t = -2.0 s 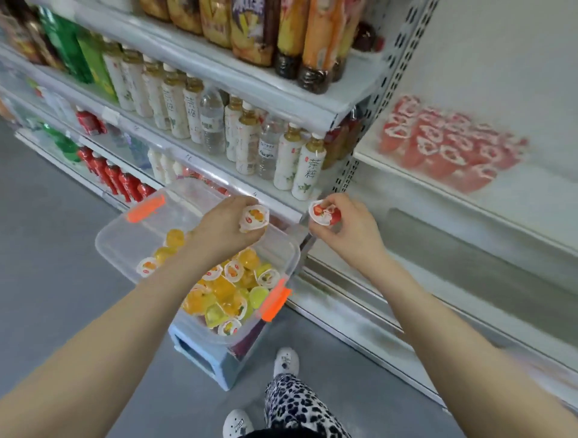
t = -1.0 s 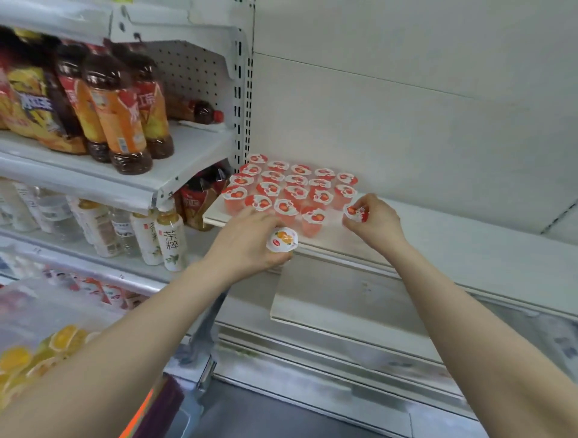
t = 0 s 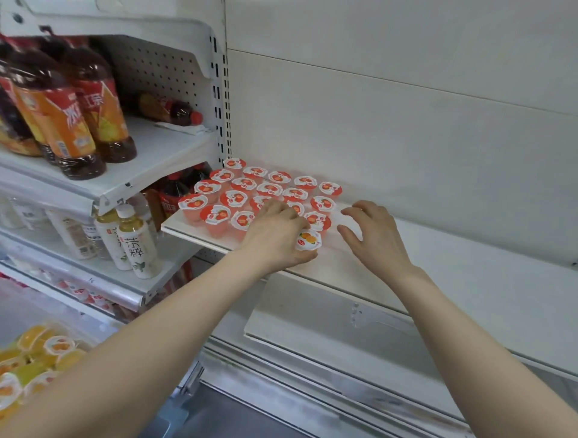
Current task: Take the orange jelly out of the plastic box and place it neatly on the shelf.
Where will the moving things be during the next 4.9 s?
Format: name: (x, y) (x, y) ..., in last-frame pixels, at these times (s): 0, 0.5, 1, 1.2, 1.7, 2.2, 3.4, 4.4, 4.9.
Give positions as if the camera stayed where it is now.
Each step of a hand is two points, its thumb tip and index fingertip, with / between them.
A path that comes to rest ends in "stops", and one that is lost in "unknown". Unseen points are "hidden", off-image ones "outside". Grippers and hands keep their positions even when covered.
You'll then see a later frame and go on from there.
orange jelly cup: hidden hidden hidden hidden hidden hidden (82, 316) (368, 220) (358, 209)
orange jelly cup: hidden hidden hidden hidden hidden hidden outside (272, 213) (306, 188)
left hand: (317, 250)/(305, 228) (317, 254)/(302, 228) (251, 245)/(242, 214) (170, 259)/(167, 226) outside outside outside (287, 224)/(277, 202) (317, 196)/(301, 179)
right hand: (342, 227)/(345, 216) (348, 227)/(354, 207) (303, 228)/(309, 205) (237, 249)/(246, 222) (54, 365)/(69, 334) (58, 370)/(54, 355) (61, 331)/(72, 315) (356, 226)/(370, 213) (351, 214)/(360, 203)

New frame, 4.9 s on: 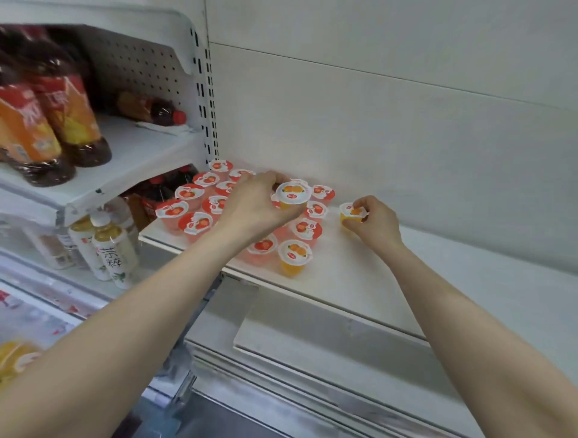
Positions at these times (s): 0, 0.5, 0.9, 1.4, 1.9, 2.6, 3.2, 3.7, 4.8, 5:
orange jelly cup: (352, 214) (349, 206) stops
orange jelly cup: (293, 194) (320, 191) (346, 218) stops
orange jelly cup: hidden hidden hidden hidden hidden hidden hidden hidden (3, 358) (50, 345)
left hand: (305, 203)/(289, 184) (329, 199)/(320, 183) (353, 227)/(336, 211) (357, 230)/(337, 207) (298, 218)/(291, 186) outside outside outside outside outside
right hand: (344, 220)/(354, 208) (347, 219)/(352, 199) (383, 213)/(386, 188) (382, 214)/(384, 191) (348, 220)/(350, 192) (85, 357)/(85, 313) (1, 422)/outside (12, 413)/outside (27, 365)/(45, 337) (76, 346)/(87, 320)

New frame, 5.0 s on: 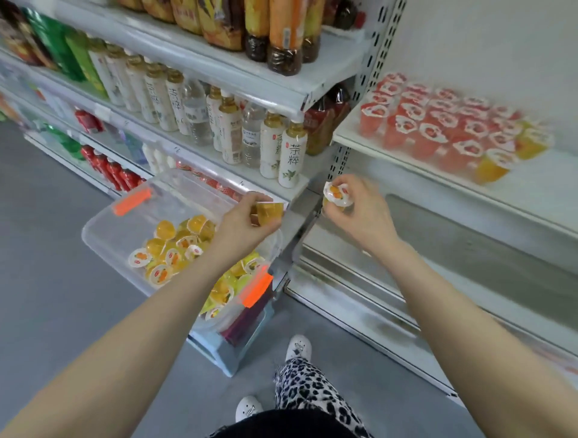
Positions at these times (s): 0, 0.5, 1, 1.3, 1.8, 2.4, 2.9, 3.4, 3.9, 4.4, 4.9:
orange jelly cup: (338, 194) (562, 164) (559, 168) (552, 156) stops
orange jelly cup: (269, 212) (440, 168) (501, 147) (510, 151) (546, 168) (531, 175) (530, 177) stops
left hand: (282, 222)/(273, 207) (459, 187)/(452, 150) (530, 163)/(508, 130) (541, 163)/(517, 132) (573, 179)/(554, 149) (558, 189)/(532, 158) (468, 153)/(455, 125) (258, 198)/(249, 178) (166, 272)/(162, 256) (169, 261)/(165, 246) (189, 266)/(175, 275)
right hand: (328, 205)/(333, 188) (536, 171)/(559, 157) (546, 175)/(555, 161) (538, 163)/(550, 156) (576, 155)/(571, 144) outside (527, 139)/(523, 122) (336, 190)/(336, 171) (240, 253)/(228, 235) (222, 233)/(207, 227) (228, 236)/(216, 223)

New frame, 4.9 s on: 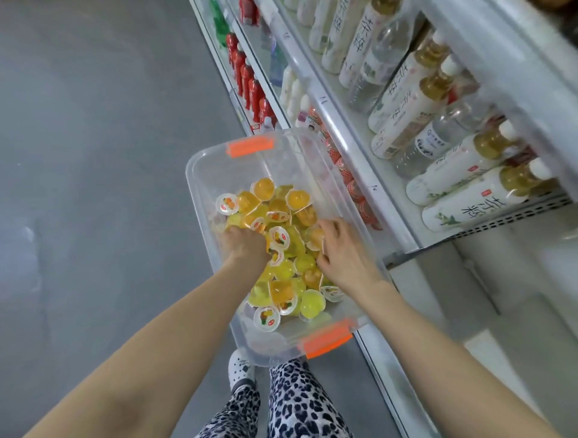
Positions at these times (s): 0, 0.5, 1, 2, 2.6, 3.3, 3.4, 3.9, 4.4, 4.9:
orange jelly cup: (314, 238) (346, 259) (472, 314) outside outside outside stops
orange jelly cup: hidden (280, 251) (355, 267) outside outside outside outside outside outside outside
left hand: (267, 252)/(250, 253) (281, 280)/(281, 248) (353, 291)/(360, 248) outside outside outside outside outside outside outside
right hand: (326, 252)/(322, 227) (347, 277)/(350, 250) (449, 326)/(484, 300) outside outside outside outside outside outside outside

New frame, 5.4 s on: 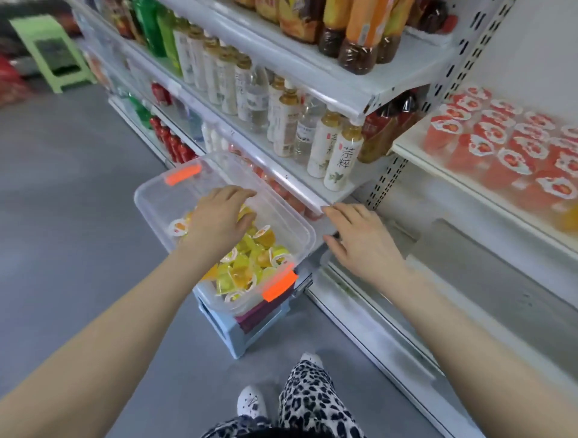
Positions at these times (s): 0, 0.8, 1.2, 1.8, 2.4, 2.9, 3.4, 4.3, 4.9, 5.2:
orange jelly cup: hidden hidden (250, 225) (289, 214) (388, 218) outside outside outside outside hidden
orange jelly cup: hidden hidden hidden hidden (305, 219) (515, 218) outside outside outside outside
left hand: (251, 215)/(249, 195) (213, 257)/(214, 243) (227, 265)/(223, 249) (230, 279)/(236, 262) (311, 232)/(310, 206) (527, 241)/(515, 204) outside outside outside outside
right hand: (330, 239)/(329, 211) (263, 233)/(256, 229) (274, 234)/(254, 220) (281, 230)/(289, 207) (369, 229)/(387, 214) outside outside outside outside outside

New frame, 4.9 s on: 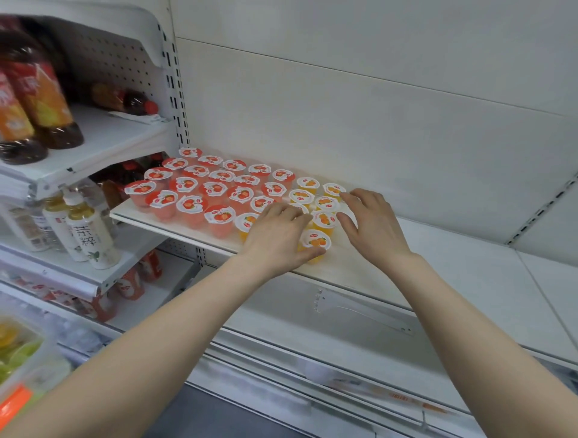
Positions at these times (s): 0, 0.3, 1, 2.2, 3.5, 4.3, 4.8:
orange jelly cup: hidden hidden hidden outside (5, 313) (270, 228) (376, 220)
orange jelly cup: hidden hidden hidden hidden outside (182, 231) (301, 196)
left hand: (323, 247)/(307, 216) (251, 222)/(243, 196) outside outside outside (193, 249)/(187, 218) (317, 211)/(300, 184)
right hand: (342, 215)/(345, 197) (301, 212)/(306, 194) (56, 280)/(76, 253) outside outside/(5, 301) (251, 237)/(270, 218) (364, 224)/(375, 212)

